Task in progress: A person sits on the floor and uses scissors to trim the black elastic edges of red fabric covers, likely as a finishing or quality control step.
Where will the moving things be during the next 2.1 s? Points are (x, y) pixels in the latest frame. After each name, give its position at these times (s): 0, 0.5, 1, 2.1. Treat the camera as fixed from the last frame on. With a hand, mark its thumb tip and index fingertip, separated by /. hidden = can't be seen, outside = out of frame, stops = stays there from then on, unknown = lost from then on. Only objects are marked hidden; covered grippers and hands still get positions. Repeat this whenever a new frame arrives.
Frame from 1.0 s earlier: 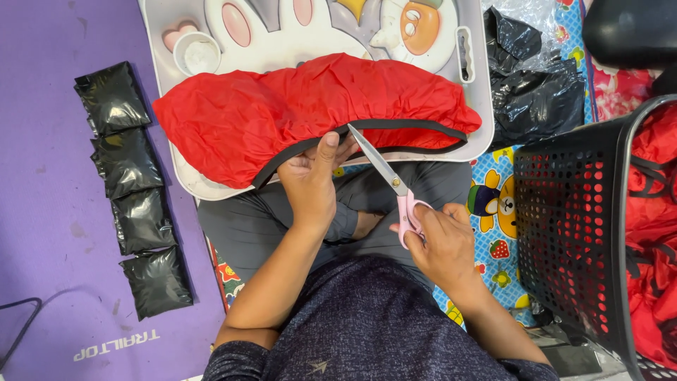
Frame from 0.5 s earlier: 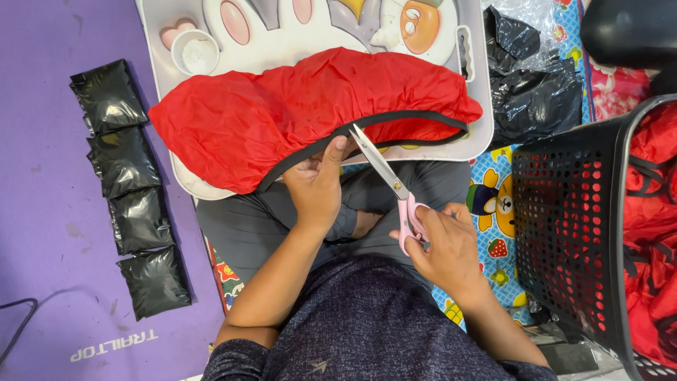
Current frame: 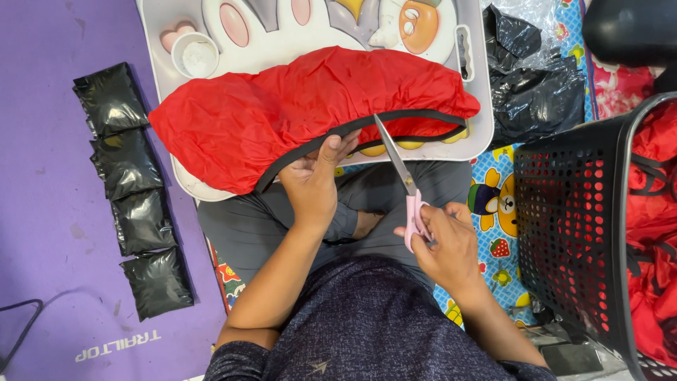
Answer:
red fabric cover with black elastic edge: (310, 101) (316, 97) (312, 96) (360, 90)
pink-handled scissors: (408, 182) (502, 188) (457, 232) hidden
left hand: (340, 138)/(332, 121) (312, 129)/(334, 169) (349, 142)/(335, 127) (242, 143)/(249, 148)
right hand: (409, 227)/(414, 214) (472, 217)/(479, 212) (447, 252)/(454, 250) (475, 130)/(467, 151)

